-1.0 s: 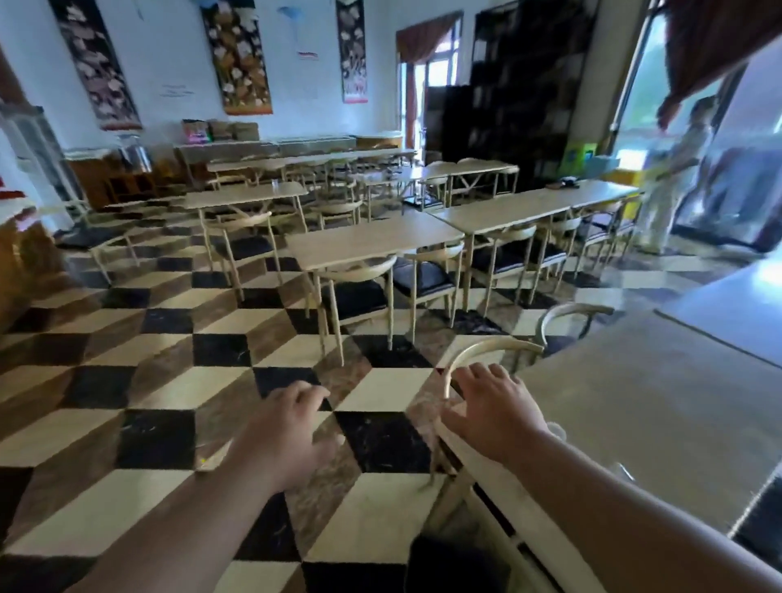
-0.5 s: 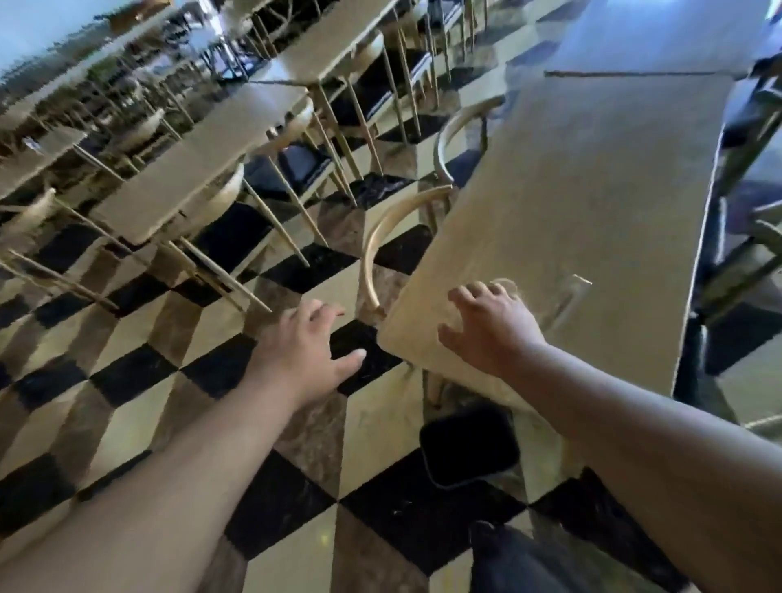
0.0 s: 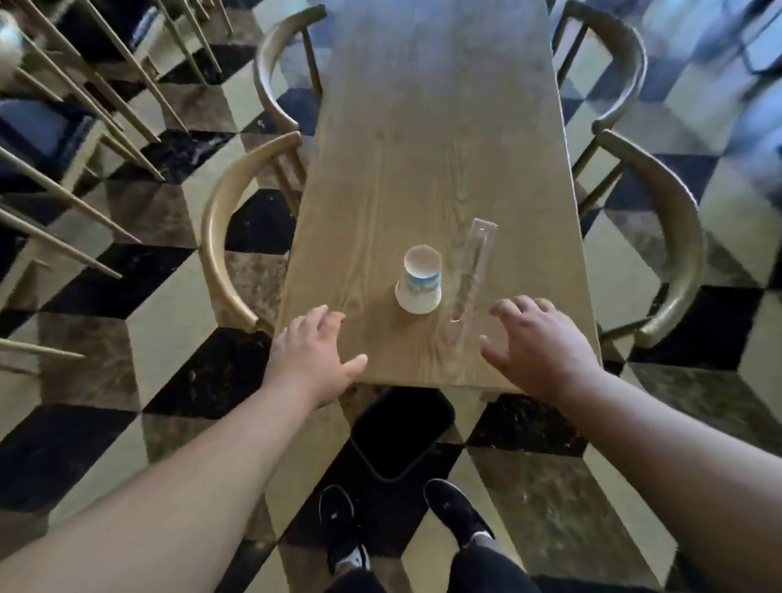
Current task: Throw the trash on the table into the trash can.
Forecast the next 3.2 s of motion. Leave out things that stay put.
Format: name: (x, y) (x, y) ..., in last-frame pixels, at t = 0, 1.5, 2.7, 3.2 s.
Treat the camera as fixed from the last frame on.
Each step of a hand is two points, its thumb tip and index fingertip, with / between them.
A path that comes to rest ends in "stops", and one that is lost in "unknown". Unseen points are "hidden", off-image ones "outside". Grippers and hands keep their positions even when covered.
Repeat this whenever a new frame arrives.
white and blue paper cup: (419, 280) (419, 280) (416, 277) (392, 379)
long clear plastic wrapper: (468, 282) (425, 406) hidden hidden
left hand: (366, 349)/(338, 310) (368, 332)/(351, 302) stops
right hand: (478, 335)/(494, 310) (426, 409)/(423, 406) (396, 284)/(439, 254) (378, 396)/(401, 359)

